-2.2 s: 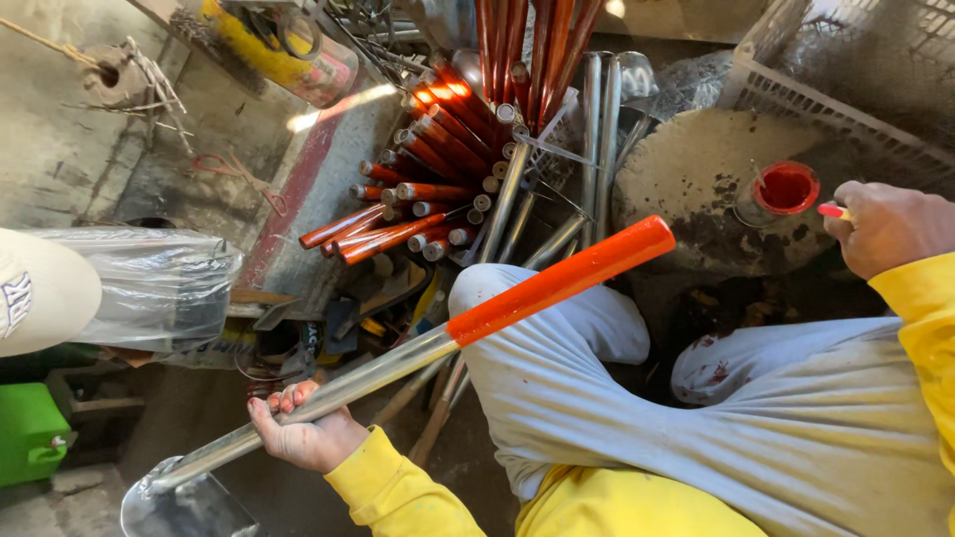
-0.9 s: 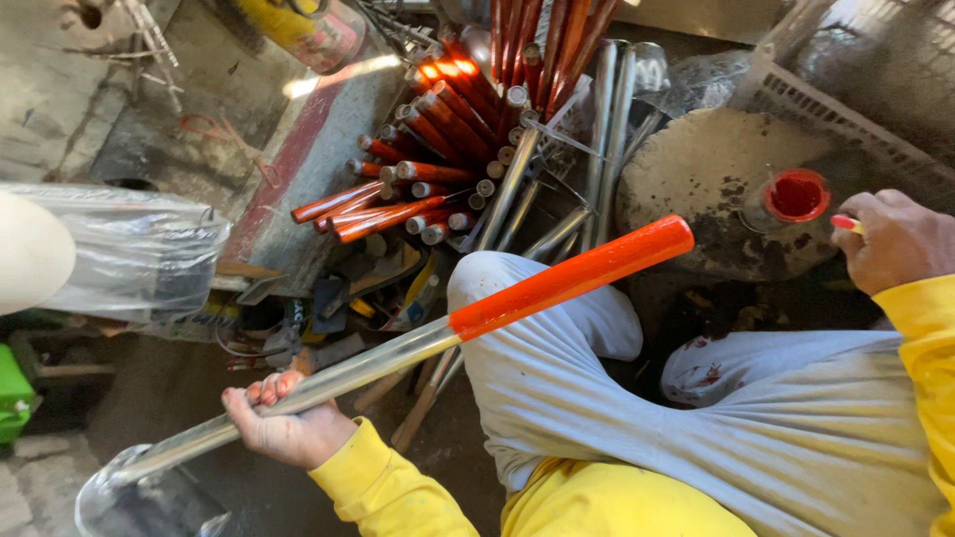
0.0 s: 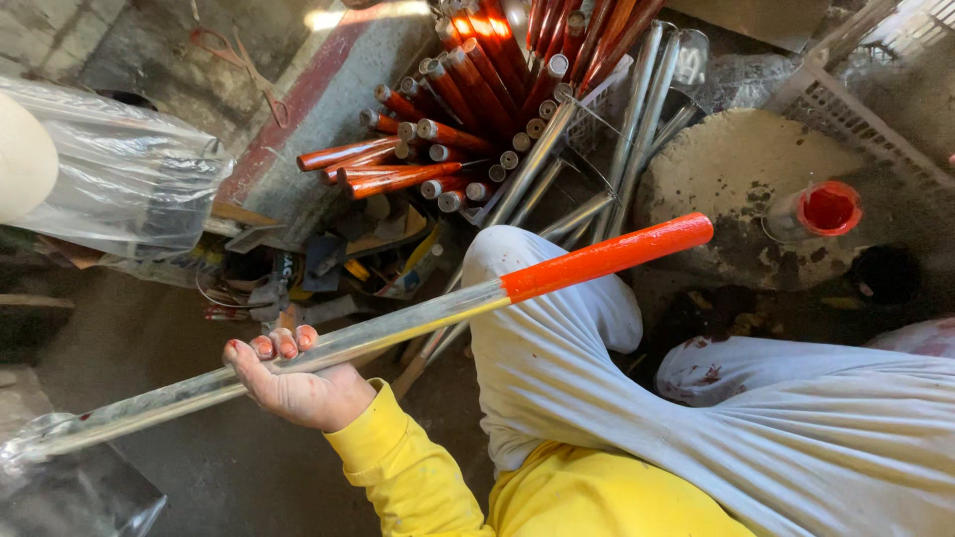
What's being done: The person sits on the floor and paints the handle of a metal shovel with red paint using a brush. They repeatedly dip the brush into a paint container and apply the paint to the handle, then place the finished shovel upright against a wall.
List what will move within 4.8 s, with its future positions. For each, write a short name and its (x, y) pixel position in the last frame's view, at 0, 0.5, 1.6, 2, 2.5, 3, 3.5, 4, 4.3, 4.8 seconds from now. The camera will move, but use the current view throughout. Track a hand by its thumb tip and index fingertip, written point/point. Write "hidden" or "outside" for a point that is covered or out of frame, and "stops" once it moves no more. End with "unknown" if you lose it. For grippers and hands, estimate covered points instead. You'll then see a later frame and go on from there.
metal shovel with red-painted handle: (403, 324) (419, 334) (436, 341) (439, 341) (441, 338) (437, 337) (442, 337) (438, 337) (440, 331) (454, 325)
paintbrush with cream handle: hidden hidden (749, 359) (754, 343) (854, 320) (903, 313) outside outside outside outside
left hand: (224, 347)/(246, 350) (232, 349)/(254, 353) (252, 344)/(267, 345) (259, 340)/(278, 343) (261, 337)/(277, 340) (266, 327)/(288, 335) (284, 317)/(306, 332) (294, 319)/(313, 331) (294, 323)/(309, 333) (296, 298)/(316, 313)

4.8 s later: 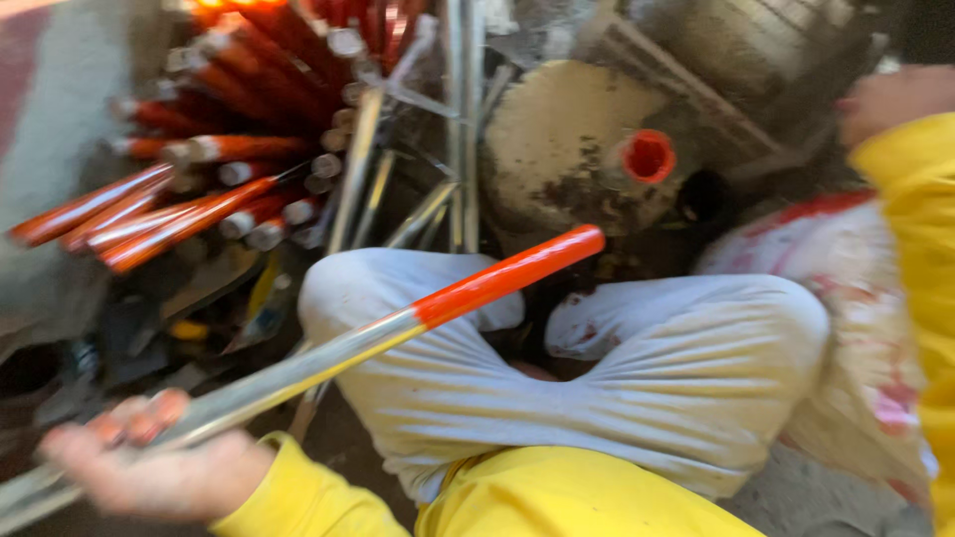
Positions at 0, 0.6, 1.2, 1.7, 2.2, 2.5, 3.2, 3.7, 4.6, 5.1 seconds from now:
metal shovel with red-painted handle: (310, 367) (328, 350) (331, 357) (331, 361) (323, 366) (326, 373) (319, 376) (289, 367) (287, 350) (299, 353)
paintbrush with cream handle: (798, 178) (764, 250) (637, 360) (612, 369) (726, 320) (591, 341) (620, 328) (651, 374) (749, 314) (710, 308)
left hand: (49, 435)/(99, 436) (64, 406)/(101, 412) (55, 424)/(94, 424) (51, 430)/(86, 427) (50, 443)/(88, 440) (45, 452)/(82, 451) (12, 487)/(65, 461) (13, 445)/(65, 444) (57, 403)/(104, 420) (66, 400)/(104, 413)
right hand: (798, 133)/(820, 125) (813, 291)/(776, 272) (710, 388)/(668, 353) (669, 396)/(635, 363) (770, 362)/(738, 329) (659, 371)/(625, 338) (693, 361)/(656, 329) (720, 413)/(688, 376) (825, 360)/(779, 318) (761, 333)/(728, 296)

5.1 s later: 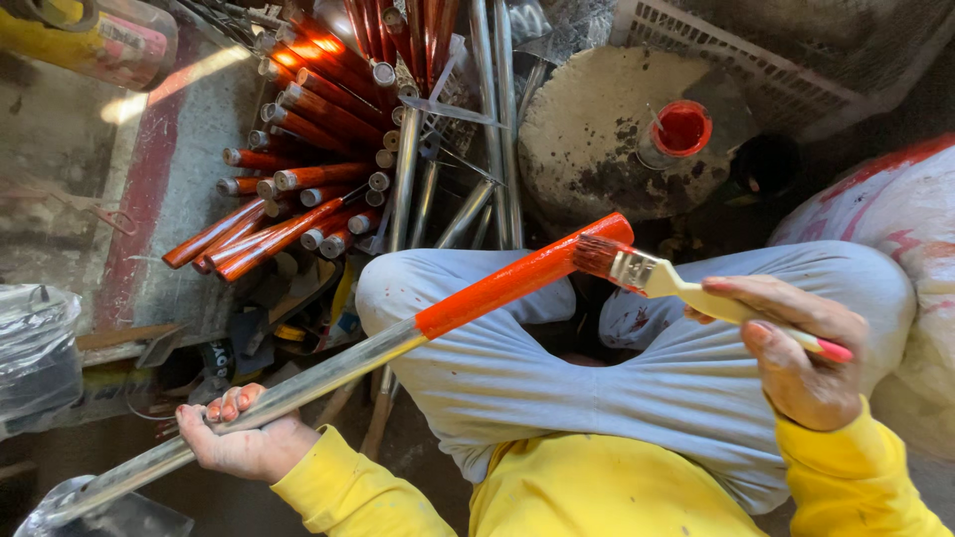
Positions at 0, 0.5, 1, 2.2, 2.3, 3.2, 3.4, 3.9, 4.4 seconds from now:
paintbrush with cream handle: (692, 294) (693, 263) (634, 290) (694, 235) (711, 233) (839, 134) (859, 118) (833, 106) (873, 142)
left hand: (175, 410)/(203, 419) (176, 411)/(209, 422) (180, 407)/(214, 418) (177, 405)/(199, 410) (177, 405)/(198, 410) (168, 426)/(196, 417) (173, 428)/(201, 417) (178, 446)/(209, 422) (173, 456)/(207, 431)
right hand: (745, 316)/(716, 279) (759, 304)/(723, 267) (714, 321)/(673, 283) (755, 278)/(723, 232) (775, 277)/(745, 232) (845, 138)/(857, 130) (860, 125)/(849, 128) (879, 95)/(865, 80) (876, 164)/(853, 148)

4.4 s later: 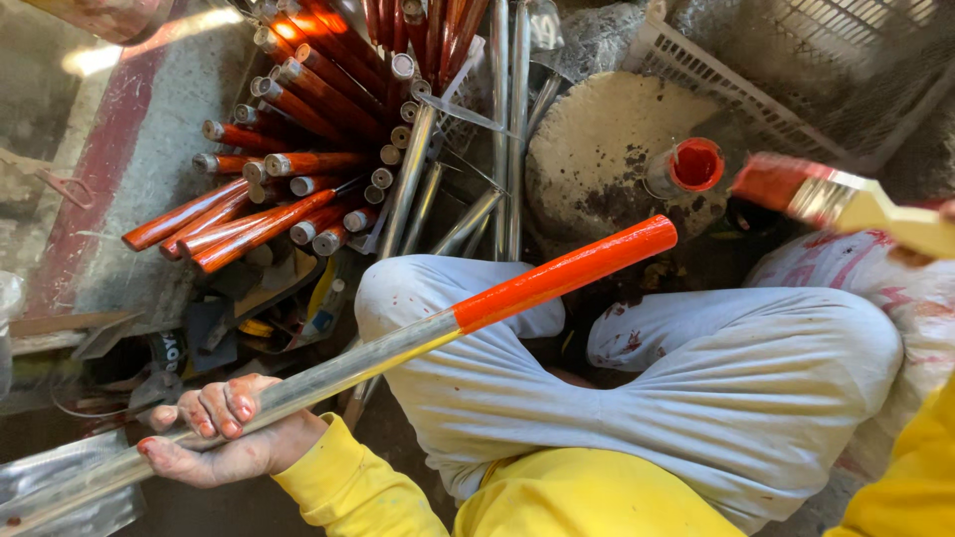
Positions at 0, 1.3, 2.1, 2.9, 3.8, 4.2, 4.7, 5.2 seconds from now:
metal shovel with red-painted handle: (354, 364) (365, 366) (353, 362) (346, 352) (347, 341) stops
paintbrush with cream handle: (880, 215) (749, 296) (928, 222) (793, 211) (749, 237) (911, 234) (793, 299) (743, 266)
left hand: (137, 449)/(181, 423) (144, 455)/(188, 426) (135, 440)/(182, 415) (148, 413)/(192, 400) (175, 382)/(205, 385) (157, 383)/(192, 384) stops
right hand: (883, 235)/(860, 217) (849, 329)/(799, 306) (940, 244)/(938, 225) (795, 215)/(817, 215) (748, 249)/(767, 249) (748, 299)/(757, 301) (821, 352)/(803, 333) (806, 307)/(793, 268)

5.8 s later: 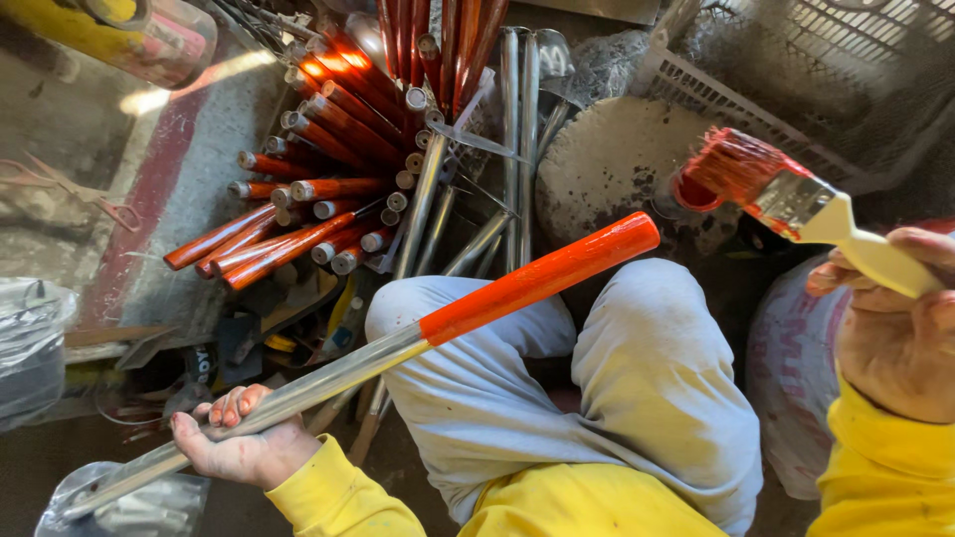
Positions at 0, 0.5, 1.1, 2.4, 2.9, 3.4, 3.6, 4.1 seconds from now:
paintbrush with cream handle: (840, 231) (738, 293) (758, 266) (882, 166) outside (905, 135) (873, 139) (787, 150)
right hand: (944, 309)/(895, 267) (824, 329)/(788, 292) (874, 312)/(817, 281) (863, 145)/(883, 141) (952, 132)/outside (888, 139)/(913, 148) (912, 129)/(927, 131) (810, 131)/(798, 131)

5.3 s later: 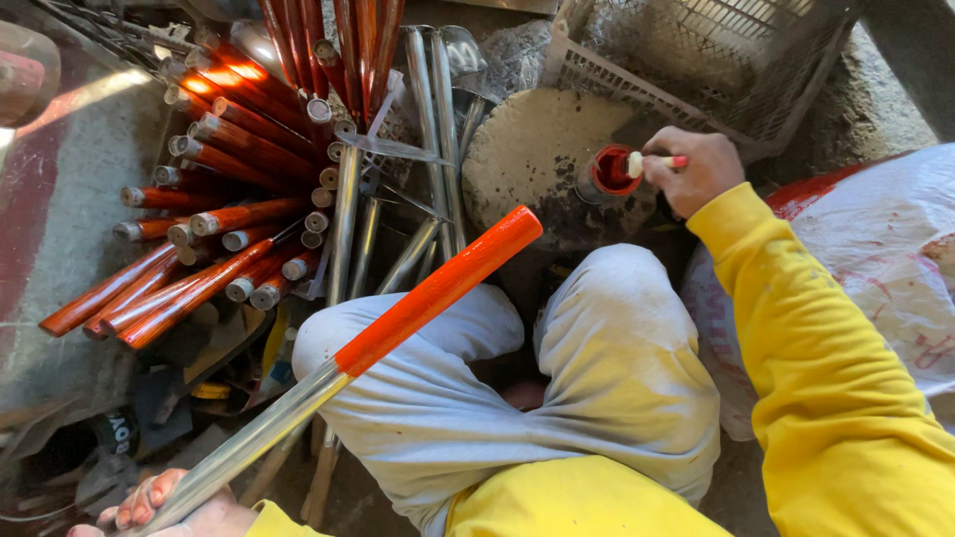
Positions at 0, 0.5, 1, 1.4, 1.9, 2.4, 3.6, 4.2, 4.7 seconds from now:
metal shovel with red-painted handle: hidden (269, 409) (278, 400) (280, 402) (284, 402) (307, 373) (292, 378) (305, 374) (288, 386)
paintbrush with cream handle: (642, 164) (677, 161) (663, 169) (642, 207) (652, 212) (662, 212) (518, 353) (590, 325) (656, 299)
right hand: (643, 165)/(645, 154) (703, 152)/(692, 147) (685, 184)/(677, 163) (679, 237)/(644, 219) (685, 246)/(657, 226) (692, 229)/(674, 199) (570, 377)/(555, 341) (646, 357)/(633, 324) (715, 336)/(708, 304)

